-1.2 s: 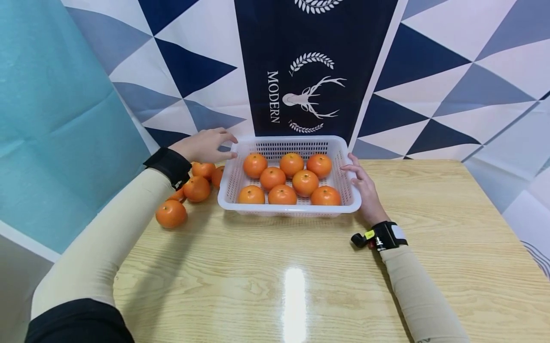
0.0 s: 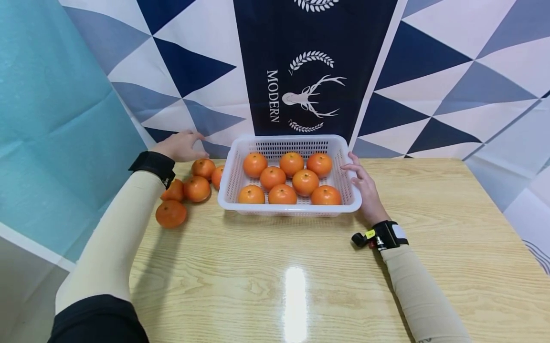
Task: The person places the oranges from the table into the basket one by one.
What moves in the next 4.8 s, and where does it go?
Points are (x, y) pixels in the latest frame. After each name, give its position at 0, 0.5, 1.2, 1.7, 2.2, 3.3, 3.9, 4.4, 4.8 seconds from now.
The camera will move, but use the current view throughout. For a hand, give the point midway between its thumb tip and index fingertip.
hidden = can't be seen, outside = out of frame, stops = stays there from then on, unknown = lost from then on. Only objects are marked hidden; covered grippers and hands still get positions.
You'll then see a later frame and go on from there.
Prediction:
orange: (204, 170) (204, 170) (204, 170) (205, 168) (205, 169) (203, 165) (201, 156) (203, 148) (209, 145)
left hand: (215, 148) (220, 154) (226, 160) (222, 169) (222, 169) (219, 164) (218, 154) (218, 145) (225, 141)

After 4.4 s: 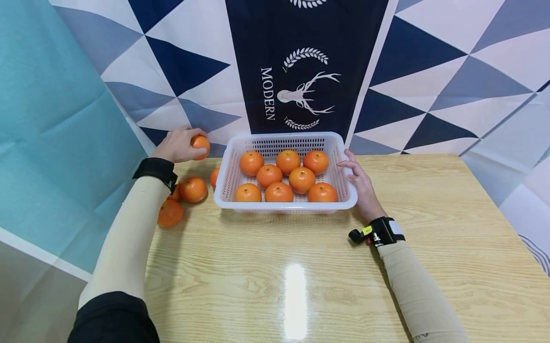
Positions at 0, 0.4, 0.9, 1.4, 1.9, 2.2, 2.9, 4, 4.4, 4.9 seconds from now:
orange: (198, 147) (204, 144) (219, 140) (239, 138) (258, 138) (267, 140) (270, 145) stops
left hand: (214, 143) (220, 139) (235, 136) (256, 135) (274, 136) (283, 137) (286, 143) stops

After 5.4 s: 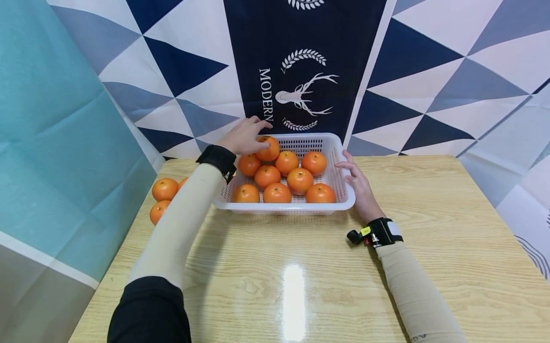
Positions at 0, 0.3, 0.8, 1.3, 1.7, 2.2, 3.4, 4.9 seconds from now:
left hand: (279, 136) (275, 130) (260, 130) (235, 133) (218, 138) (206, 144) (214, 171) (208, 190)

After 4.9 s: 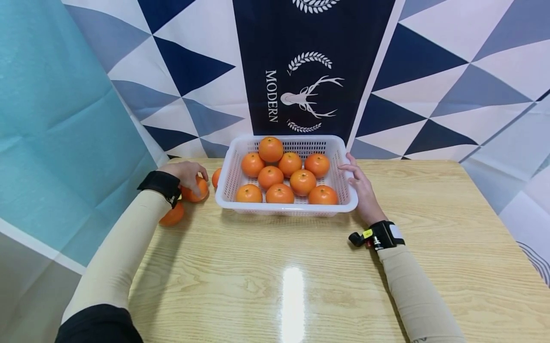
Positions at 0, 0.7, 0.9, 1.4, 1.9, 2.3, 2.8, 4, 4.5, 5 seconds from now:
orange: (195, 190) (194, 185) (195, 181) (196, 168) (198, 159) (207, 154) (222, 153) (266, 142) (284, 140) (300, 140)
left hand: (211, 189) (211, 185) (212, 181) (212, 166) (215, 157) (225, 152) (238, 151) (283, 142) (302, 140) (317, 141)

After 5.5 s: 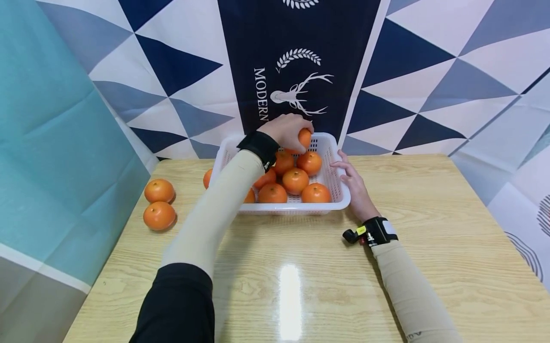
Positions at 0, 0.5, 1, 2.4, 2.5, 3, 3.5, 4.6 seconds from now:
left hand: (317, 142) (316, 146) (317, 148) (323, 137) (323, 137) (303, 137) (274, 135) (205, 148)

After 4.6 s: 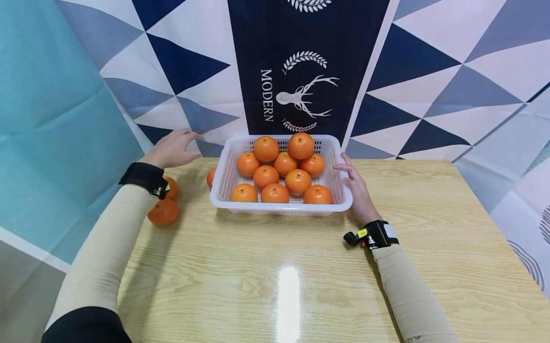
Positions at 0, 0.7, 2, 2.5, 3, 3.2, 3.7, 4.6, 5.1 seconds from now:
orange: (164, 189) (164, 189) (164, 188) (164, 188) (165, 188) (164, 188) (169, 178) (186, 151) (201, 152)
left hand: (210, 147) (185, 159) (184, 185) (183, 189) (183, 189) (183, 188) (188, 175) (206, 146) (222, 149)

